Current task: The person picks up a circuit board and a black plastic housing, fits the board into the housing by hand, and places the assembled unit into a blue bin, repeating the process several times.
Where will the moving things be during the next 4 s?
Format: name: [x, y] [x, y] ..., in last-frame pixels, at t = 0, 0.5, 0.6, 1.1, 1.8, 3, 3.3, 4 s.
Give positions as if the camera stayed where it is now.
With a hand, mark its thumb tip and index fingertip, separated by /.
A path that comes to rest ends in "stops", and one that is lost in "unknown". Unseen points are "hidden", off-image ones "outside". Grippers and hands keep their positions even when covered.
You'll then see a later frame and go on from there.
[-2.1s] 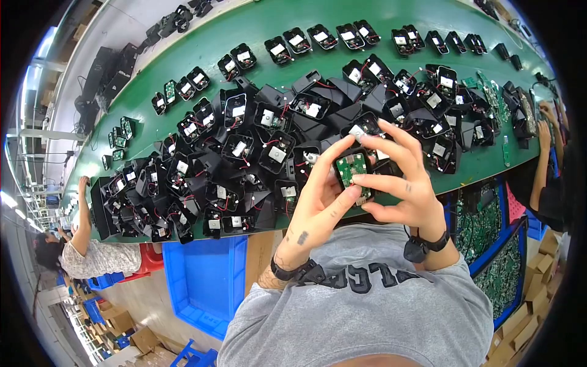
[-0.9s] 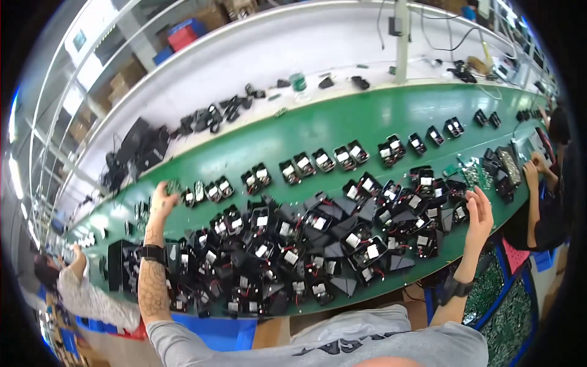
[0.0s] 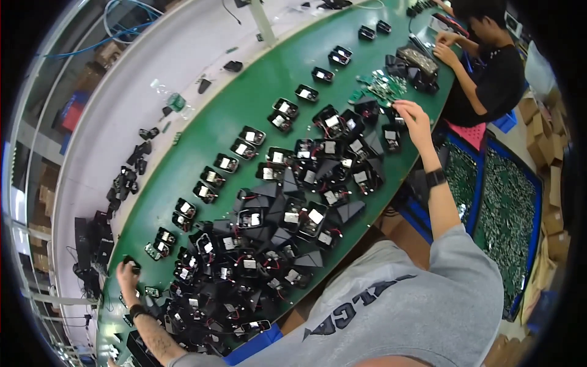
black plastic housing: [131, 266] [224, 277] [267, 269] [261, 259] [278, 254] [286, 244] [286, 245] [297, 253]
green circuit board: hidden hidden hidden hidden [312, 231] [294, 242] [295, 239] hidden
left hand: [141, 258]/[135, 251] [226, 284]/[213, 259] [271, 279]/[257, 250] [266, 261]/[240, 246] [289, 256]/[268, 245] [291, 250]/[269, 230] [294, 250]/[267, 235] [309, 254]/[296, 246]
right hand: [408, 116]/[405, 112] [411, 101]/[412, 97] [422, 94]/[418, 91] [420, 150]/[402, 122] [320, 232]/[310, 239] [311, 242]/[307, 236] [308, 248]/[305, 243] [306, 248]/[305, 244]

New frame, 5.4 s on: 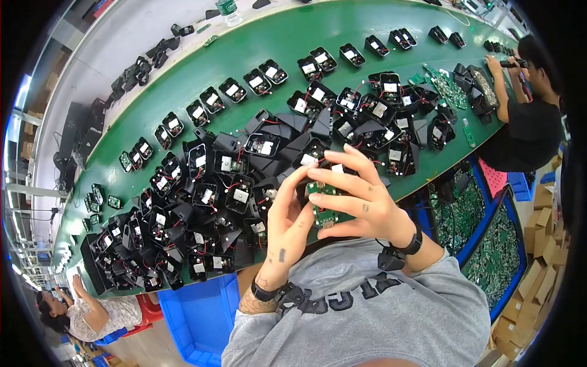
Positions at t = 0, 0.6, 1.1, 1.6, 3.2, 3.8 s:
black plastic housing: [321, 197] [324, 188] [321, 192] [323, 183] [124, 176] [124, 176]
green circuit board: [323, 204] [324, 188] [320, 194] [322, 180] [123, 176] [123, 176]
black plastic housing: [136, 158] [136, 158] [136, 158] [136, 158] [112, 137] [314, 198]
left hand: [317, 202]/[307, 164] [330, 205]/[318, 167] [322, 202]/[322, 177] [327, 188]/[309, 152] [110, 135]/[113, 123] [316, 220]/[301, 169]
right hand: [324, 236]/[314, 200] [331, 194]/[322, 152] [323, 196]/[314, 162] [331, 180]/[316, 150] [483, 132]/[481, 127] [373, 166]/[357, 160]

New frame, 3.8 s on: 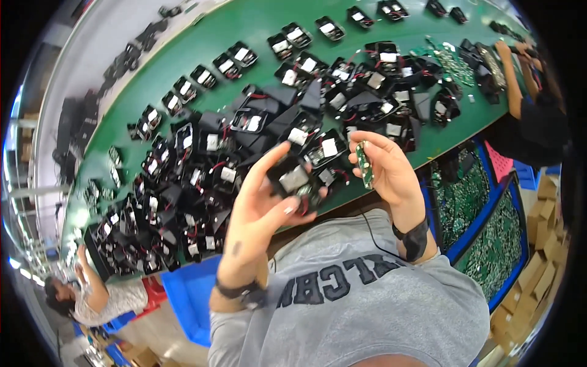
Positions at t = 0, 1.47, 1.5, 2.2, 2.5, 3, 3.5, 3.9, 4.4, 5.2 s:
black plastic housing: [293, 182] [284, 175] [284, 175] [288, 183] [285, 188] [291, 199] [294, 202] [297, 205] [288, 203] [303, 191]
green circuit board: [365, 166] [302, 180] [302, 180] [308, 170] [311, 168] [312, 169] [314, 172] [317, 173] [313, 182] [313, 192]
left hand: [300, 204]/[285, 148] [305, 185]/[287, 142] [305, 185]/[286, 143] [310, 180]/[295, 155] [302, 173]/[292, 162] [310, 181]/[302, 169] [312, 182]/[304, 172] [313, 184]/[307, 174] [309, 193]/[304, 178] [329, 200]/[305, 151]
right hand: [367, 144]/[350, 137] [322, 181]/[315, 168] [320, 185]/[314, 171] [324, 172]/[324, 159] [330, 183]/[337, 173] [325, 180]/[330, 170] [326, 181]/[330, 174] [328, 183]/[330, 175] [329, 192]/[327, 157] [329, 220]/[320, 183]

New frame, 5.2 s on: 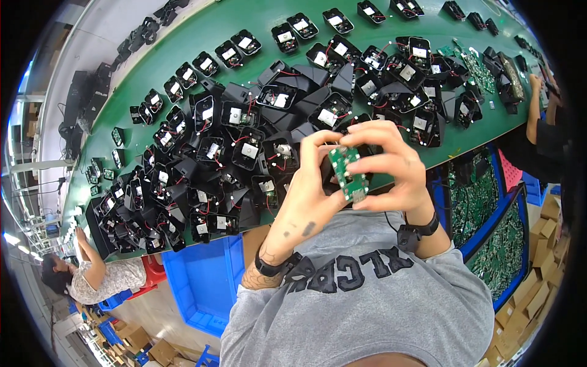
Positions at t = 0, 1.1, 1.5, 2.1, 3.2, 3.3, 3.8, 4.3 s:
black plastic housing: [336, 172] [349, 163] [351, 166] [345, 165] [112, 147] [111, 147] [105, 149] [105, 149]
green circuit board: [349, 173] [348, 162] [351, 163] [350, 174] [111, 144] [110, 145] [104, 148] [104, 148]
left hand: [356, 186]/[336, 133] [352, 174]/[342, 128] [353, 177]/[346, 131] [328, 188]/[308, 138] [127, 140]/[123, 132] [127, 141]/[124, 133] [140, 106]/[134, 105] [160, 108]/[153, 102]
right hand: [356, 206]/[354, 165] [367, 192]/[356, 170] [356, 171]/[354, 126] [423, 131]/[423, 99] [490, 103]/[494, 98] [490, 102]/[493, 97] [489, 104]/[492, 100] [503, 97]/[503, 85]

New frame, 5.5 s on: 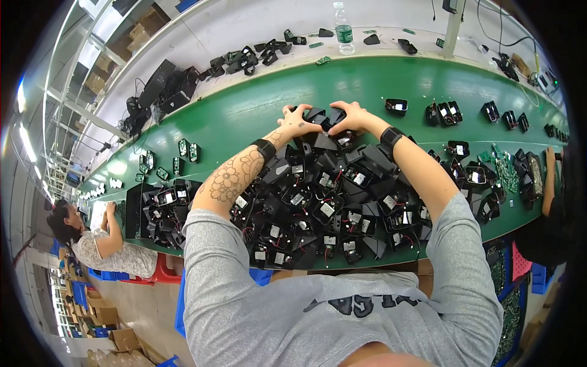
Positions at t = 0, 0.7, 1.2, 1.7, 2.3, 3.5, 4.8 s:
bunch of black plastic housings: [325, 119] [281, 86] [159, 231] [234, 289] stops
black plastic housing: [396, 106] [396, 106] [396, 106] [396, 106] [396, 106] [380, 94] [238, 288]
small bunch of black plastic housings: [444, 114] [444, 114] [444, 114] [444, 114] [444, 114] [423, 111] [414, 119]
left hand: [322, 134]/[309, 110] [268, 100]/[254, 73] [164, 255]/[147, 232] [233, 300]/[228, 289] [228, 296]/[226, 286] [396, 113]/[373, 89] [245, 290]/[240, 293]
right hand: [332, 136]/[332, 106] [291, 96]/[283, 69] [175, 247]/[160, 224] [226, 283]/[231, 281] [302, 284]/[292, 251] [428, 113]/[428, 106] [417, 122]/[416, 117]

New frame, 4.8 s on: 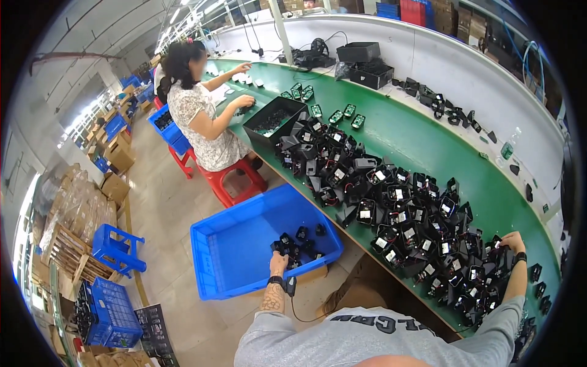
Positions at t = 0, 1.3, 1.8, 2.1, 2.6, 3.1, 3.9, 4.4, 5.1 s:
small bunch of black plastic housings: [503, 243] [286, 243] hidden hidden hidden hidden hidden hidden hidden
handful of black plastic housings: [298, 138] [298, 138] [299, 138] [300, 139] [299, 140] [307, 136] [312, 115] [257, 207] [288, 244]
left hand: [285, 254]/[277, 253] [269, 253]/[267, 253] [298, 144]/[275, 138] [299, 145]/[280, 140] [303, 144]/[286, 137] [313, 143]/[297, 126] [318, 130]/[305, 115] [275, 216]/[259, 204] [280, 253]/[260, 248]
right hand: [502, 247]/[503, 243] [270, 257]/[274, 254] [314, 108]/[329, 101] [304, 117]/[309, 119] [303, 122]/[312, 124] [304, 116]/[315, 119] [302, 104]/[310, 97] [251, 199]/[256, 185] [304, 237]/[304, 226]

